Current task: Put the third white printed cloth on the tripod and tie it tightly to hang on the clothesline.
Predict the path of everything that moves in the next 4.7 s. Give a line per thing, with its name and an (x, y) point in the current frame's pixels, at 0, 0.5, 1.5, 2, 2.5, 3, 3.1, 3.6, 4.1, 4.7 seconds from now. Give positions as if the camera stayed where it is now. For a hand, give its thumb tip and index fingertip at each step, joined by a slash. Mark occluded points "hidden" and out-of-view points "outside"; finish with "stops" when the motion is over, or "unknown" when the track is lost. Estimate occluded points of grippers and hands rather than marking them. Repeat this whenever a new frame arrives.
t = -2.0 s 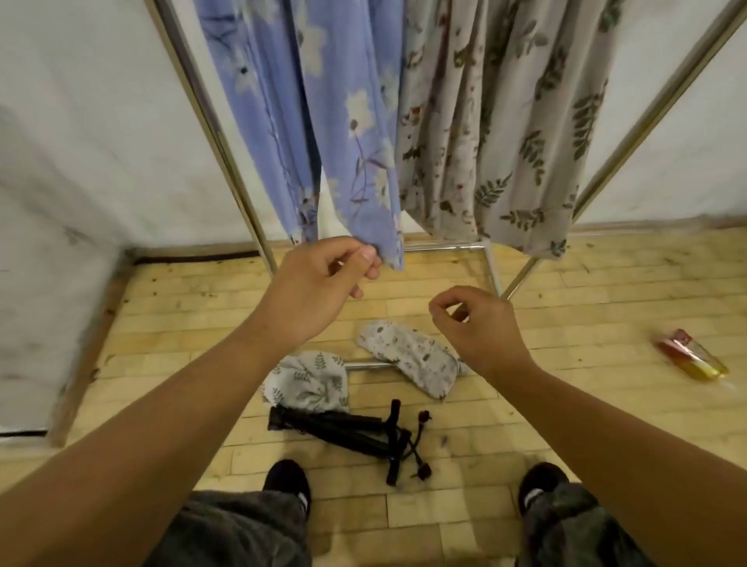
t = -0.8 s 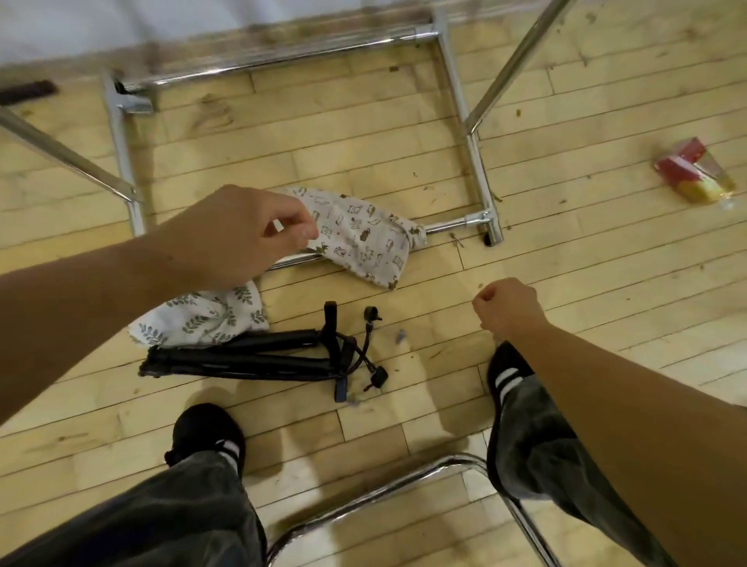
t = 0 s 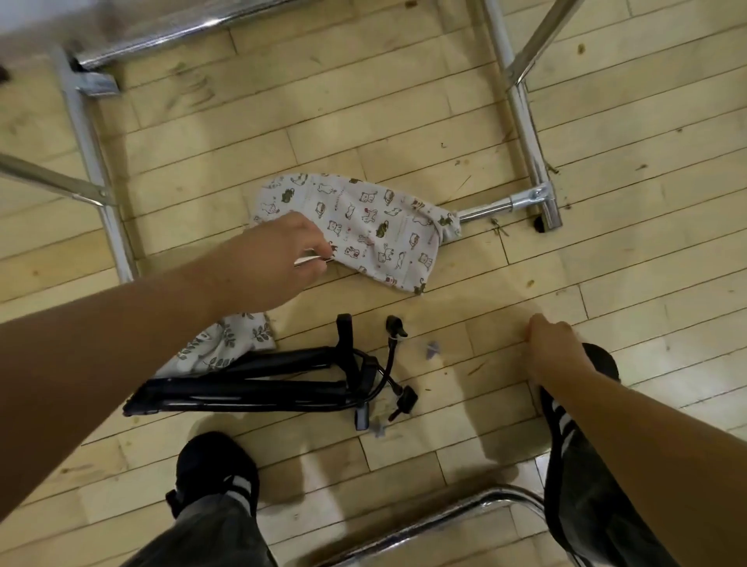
white cat-print drawstring cloth bag: (356, 228) (356, 228) (356, 228) (408, 254) (301, 503) hidden hidden hidden (449, 365) (396, 363)
left hand: (325, 263)/(333, 256) (328, 271)/(333, 270) (324, 277)/(322, 253) (354, 258)/(357, 263) unknown
right hand: (534, 350)/(536, 336) (549, 352)/(541, 331) (508, 309)/(503, 315) (482, 254)/(473, 260) (736, 222)/(699, 216) unknown

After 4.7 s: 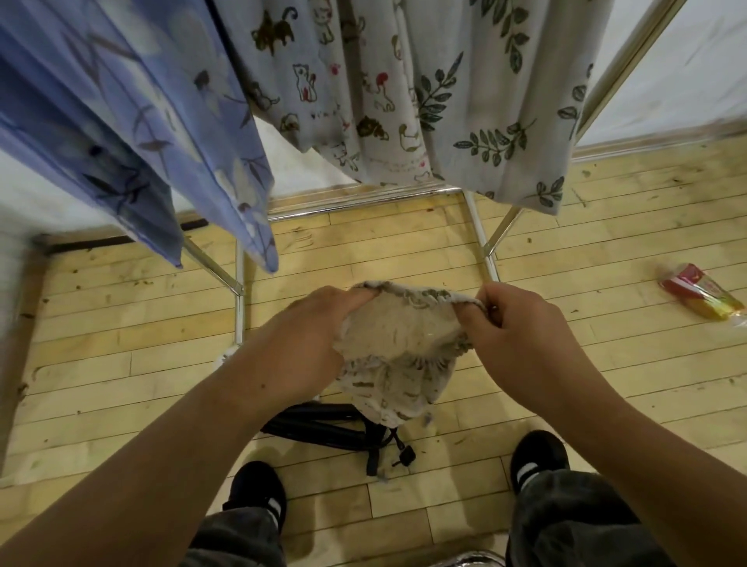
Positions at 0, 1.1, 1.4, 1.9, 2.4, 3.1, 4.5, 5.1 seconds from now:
white cat-print drawstring cloth bag: (399, 348) (405, 347) (407, 351) (407, 344) (363, 345) (269, 384) hidden hidden
black hand air pump: (321, 431) (321, 431) (321, 431) (321, 431) (321, 431) (321, 431) (352, 417) (333, 429)
left hand: (337, 353)/(384, 286) (384, 389)/(400, 273) (386, 390)/(409, 278) (387, 390)/(405, 282) (326, 383)/(341, 281) (238, 425)/(241, 329) unknown
right hand: (461, 299)/(477, 332) (455, 314)/(423, 316) (456, 314)/(422, 314) (452, 304)/(426, 308) (431, 319)/(427, 318) (386, 425)/(385, 430) (352, 451)/(351, 432) (352, 454)/(357, 432)

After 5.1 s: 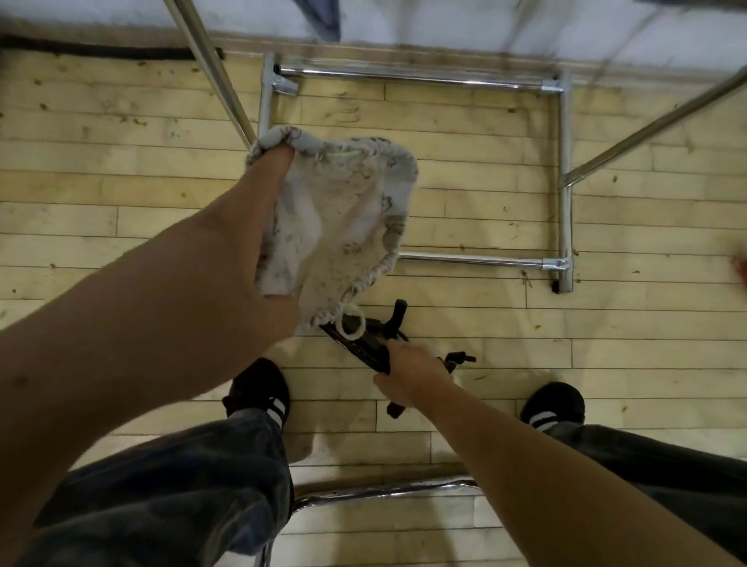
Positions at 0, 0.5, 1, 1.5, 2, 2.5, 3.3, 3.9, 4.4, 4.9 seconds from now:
white cat-print drawstring cloth bag: hidden (362, 211) (341, 205) (409, 361) (549, 532) (559, 517) (533, 470) (572, 471) (540, 431) (520, 429)
black hand air pump: (364, 346) (453, 338) (552, 330) (690, 334) outside outside outside outside outside outside
right hand: (380, 375)/(385, 353) (462, 390)/(465, 367) (535, 409)/(545, 386) (579, 417)/(573, 379) outside/(688, 529) outside outside outside outside outside

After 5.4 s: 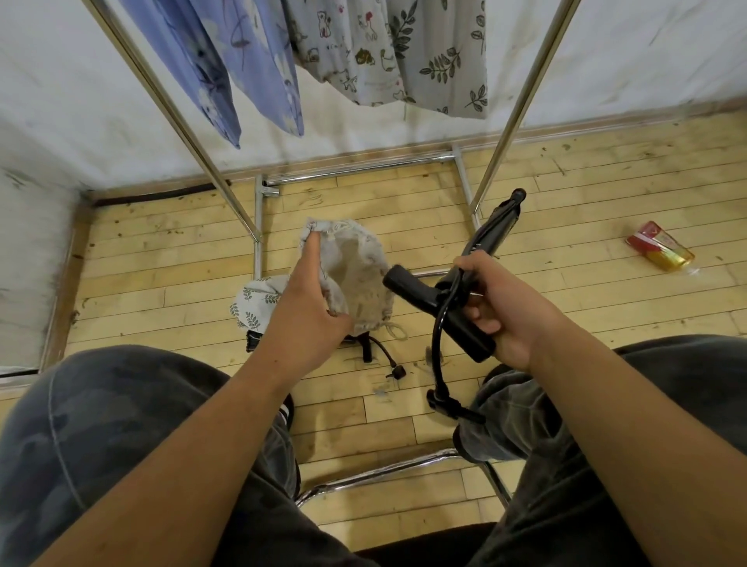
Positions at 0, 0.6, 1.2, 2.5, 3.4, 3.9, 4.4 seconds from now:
white cat-print drawstring cloth bag: (350, 275) (389, 315) (405, 327) (407, 330) (392, 302) stops
black hand air pump: (475, 255) (470, 247) (479, 243) (514, 233) (549, 225) (549, 220) (554, 219)
left hand: (349, 310)/(315, 225) (378, 355)/(366, 259) (408, 382)/(384, 270) (399, 366)/(378, 271) (389, 355)/(380, 258) stops
right hand: (450, 265)/(448, 285) (463, 244)/(450, 264) (471, 239)/(451, 255) (466, 243)/(447, 250) (441, 307)/(430, 271) (439, 307)/(425, 277) (436, 307)/(422, 277)

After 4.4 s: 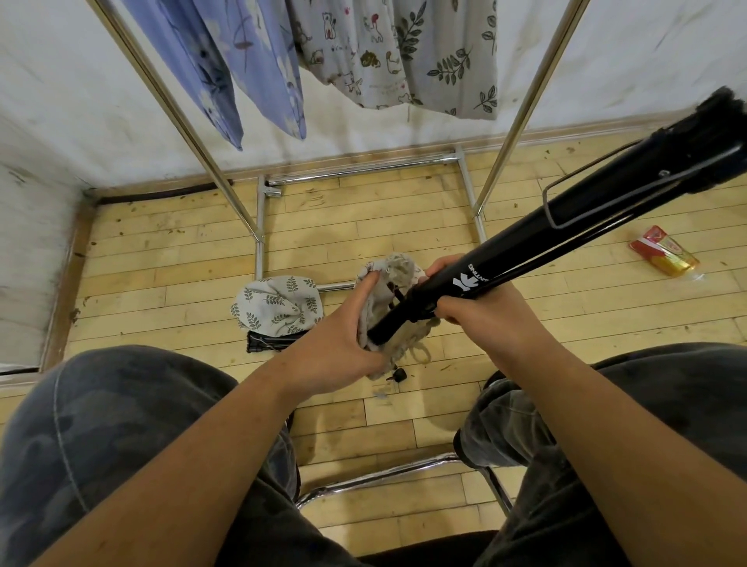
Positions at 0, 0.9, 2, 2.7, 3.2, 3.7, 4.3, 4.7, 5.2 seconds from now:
white cat-print drawstring cloth bag: (391, 306) (390, 307) (391, 353) (382, 373) (371, 378) (385, 355) (398, 317) (386, 335) (388, 335)
black hand air pump: (560, 224) (555, 232) (505, 234) (432, 212) (433, 211) (335, 206) (325, 221) (350, 235) (331, 253)
left hand: (391, 359)/(381, 267) (395, 365)/(389, 269) (406, 351)/(413, 285) (411, 341)/(410, 292) (399, 339)/(400, 280) (384, 323)/(376, 290) (377, 322)/(374, 288) (375, 325)/(371, 297) (379, 324)/(356, 302)
right hand: (438, 312)/(424, 282) (433, 316)/(420, 291) (407, 333)/(389, 313) (399, 323)/(381, 296) (387, 338)/(385, 281) (388, 350)/(407, 320) (429, 303)/(411, 294) (406, 301)/(388, 299) (416, 299)/(394, 309)

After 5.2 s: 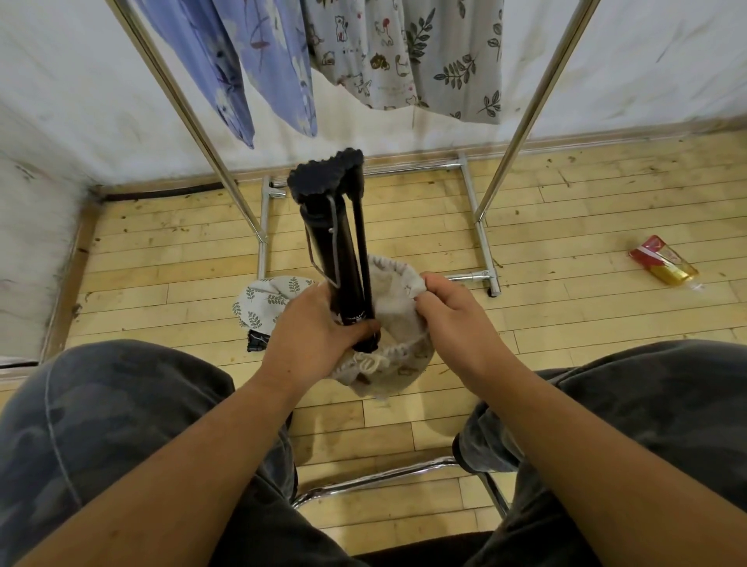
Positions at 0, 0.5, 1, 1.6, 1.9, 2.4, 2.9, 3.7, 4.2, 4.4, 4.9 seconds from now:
white cat-print drawstring cloth bag: (391, 333) (383, 363) (386, 368) (381, 343) (385, 346) (385, 345) (390, 335) (394, 333) (395, 336) (398, 348) (396, 360)
black hand air pump: (336, 251) (357, 261) (391, 283) (412, 316) (411, 316) (414, 327) (398, 345) (406, 363) (396, 374) (401, 386) (399, 398)
left hand: (382, 322)/(360, 300) (388, 320)/(381, 307) (376, 337)/(392, 316) (345, 308)/(364, 270) (354, 308)/(367, 267) (369, 312)/(382, 270) (367, 314)/(379, 279) (363, 296)/(371, 295) (381, 296)/(387, 304) (376, 287)/(389, 306) (380, 287)/(388, 297)
right hand: (419, 298)/(398, 307) (367, 319)/(370, 263) (379, 326)/(379, 308) (406, 335)/(404, 335) (411, 336)/(413, 339) (413, 334)/(411, 327) (411, 327)/(406, 282) (432, 312)/(427, 278) (412, 303)/(408, 289) (395, 306)/(397, 284) (392, 297)/(398, 319)

